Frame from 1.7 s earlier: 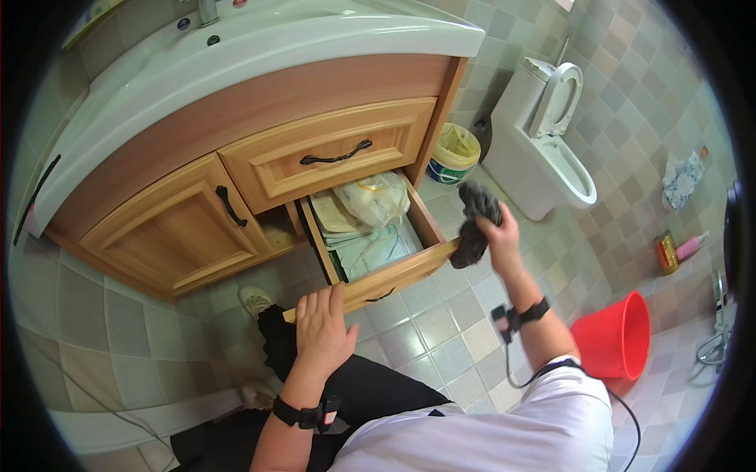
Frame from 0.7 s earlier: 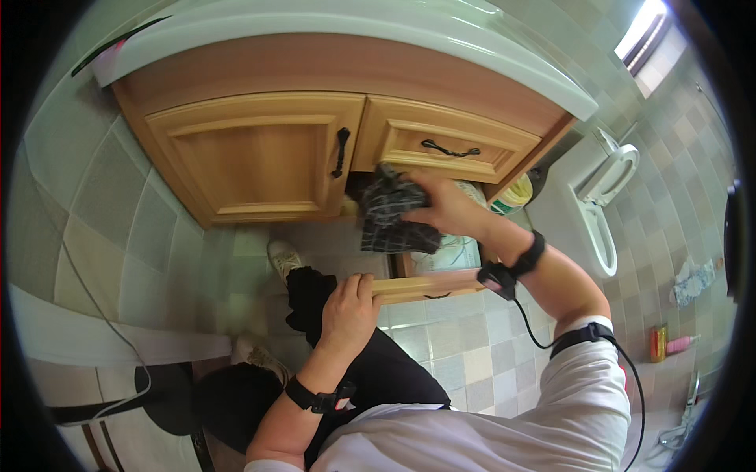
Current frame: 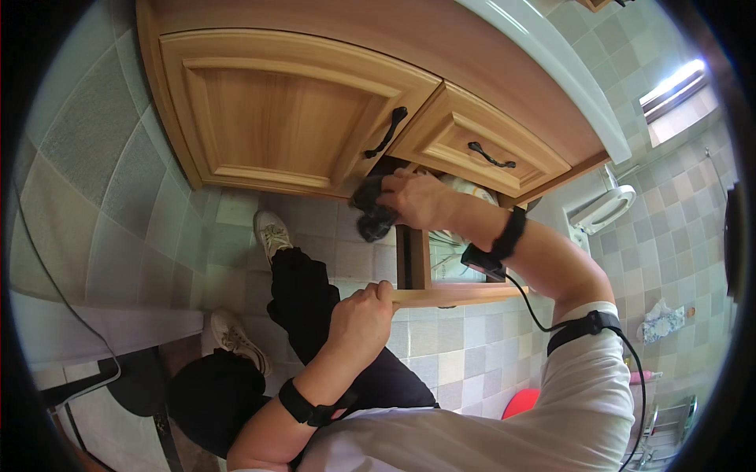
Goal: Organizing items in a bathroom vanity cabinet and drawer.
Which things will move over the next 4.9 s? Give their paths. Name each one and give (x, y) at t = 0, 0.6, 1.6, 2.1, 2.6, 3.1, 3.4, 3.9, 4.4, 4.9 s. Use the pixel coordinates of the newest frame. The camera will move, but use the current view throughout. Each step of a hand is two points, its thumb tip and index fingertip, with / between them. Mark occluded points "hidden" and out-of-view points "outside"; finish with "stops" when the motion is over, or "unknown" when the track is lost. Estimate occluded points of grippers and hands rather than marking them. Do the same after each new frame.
dark gray checkered cloth: (373, 208) (394, 222) (398, 268) (398, 277) (488, 290) (495, 237) (494, 276) (468, 284) (482, 304) (460, 299)
left hand: (396, 308)/(383, 296) (403, 311)/(387, 299) (393, 309)/(377, 296) (374, 298)/(363, 283) (404, 293)/(399, 276) (399, 301)/(399, 287) (397, 301)/(399, 287) (396, 296)/(398, 283) (400, 294)/(399, 280) (400, 290)/(399, 275)
right hand: (397, 214)/(389, 199) (407, 224)/(402, 221) (403, 292)/(402, 278) (422, 304)/(412, 277) (499, 313)/(497, 297) (503, 254)/(498, 239) (502, 279)/(492, 269) (477, 281)/(461, 275) (475, 301)/(479, 293) (458, 295)/(460, 287)

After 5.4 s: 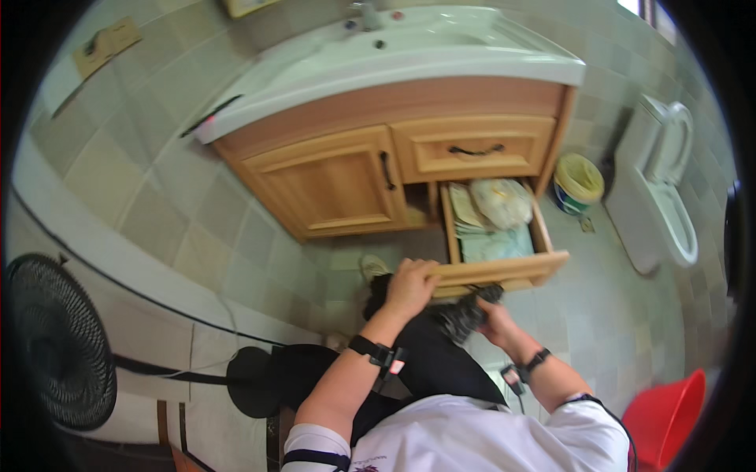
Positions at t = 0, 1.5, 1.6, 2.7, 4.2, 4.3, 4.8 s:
dark gray checkered cloth: (468, 314) (491, 327) (491, 327) (492, 256) (485, 240) stops
black smartphone: (213, 114) (213, 114) (213, 114) (217, 98) (342, 258) (290, 207) (206, 108)
left hand: (433, 277)/(431, 264) (212, 163)/(196, 167) (214, 165)/(199, 169) (230, 99)/(210, 88) (341, 303)/(310, 263) (290, 254)/(256, 223) (208, 117)/(182, 123)
right hand: (476, 297)/(468, 298) (490, 322)/(488, 318) (491, 323)/(488, 319) (486, 285)/(491, 244) (415, 271)/(406, 252) (440, 263)/(433, 246) (442, 283)/(436, 276)

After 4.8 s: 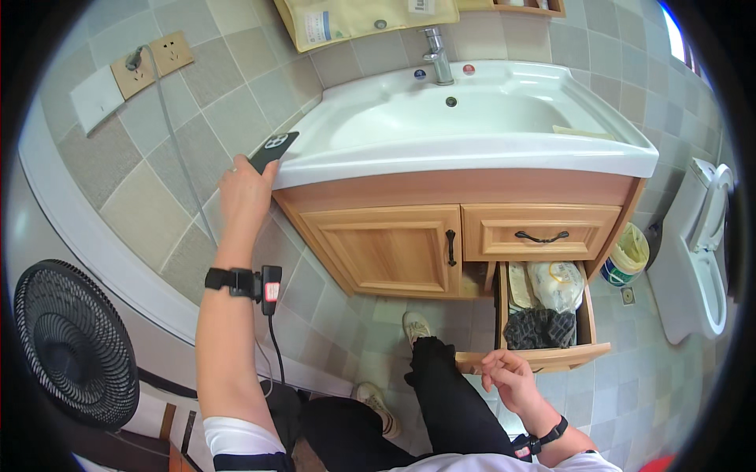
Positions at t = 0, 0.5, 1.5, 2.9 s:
dark gray checkered cloth: (540, 328) (540, 328) (544, 308) (387, 272)
left hand: (272, 164)/(242, 165) (268, 159)/(231, 158) (455, 349)/(453, 321) (288, 266)/(303, 253)
right hand: (491, 371)/(487, 363) (508, 368)/(506, 358) (565, 299)/(559, 288) (464, 172)/(455, 173)

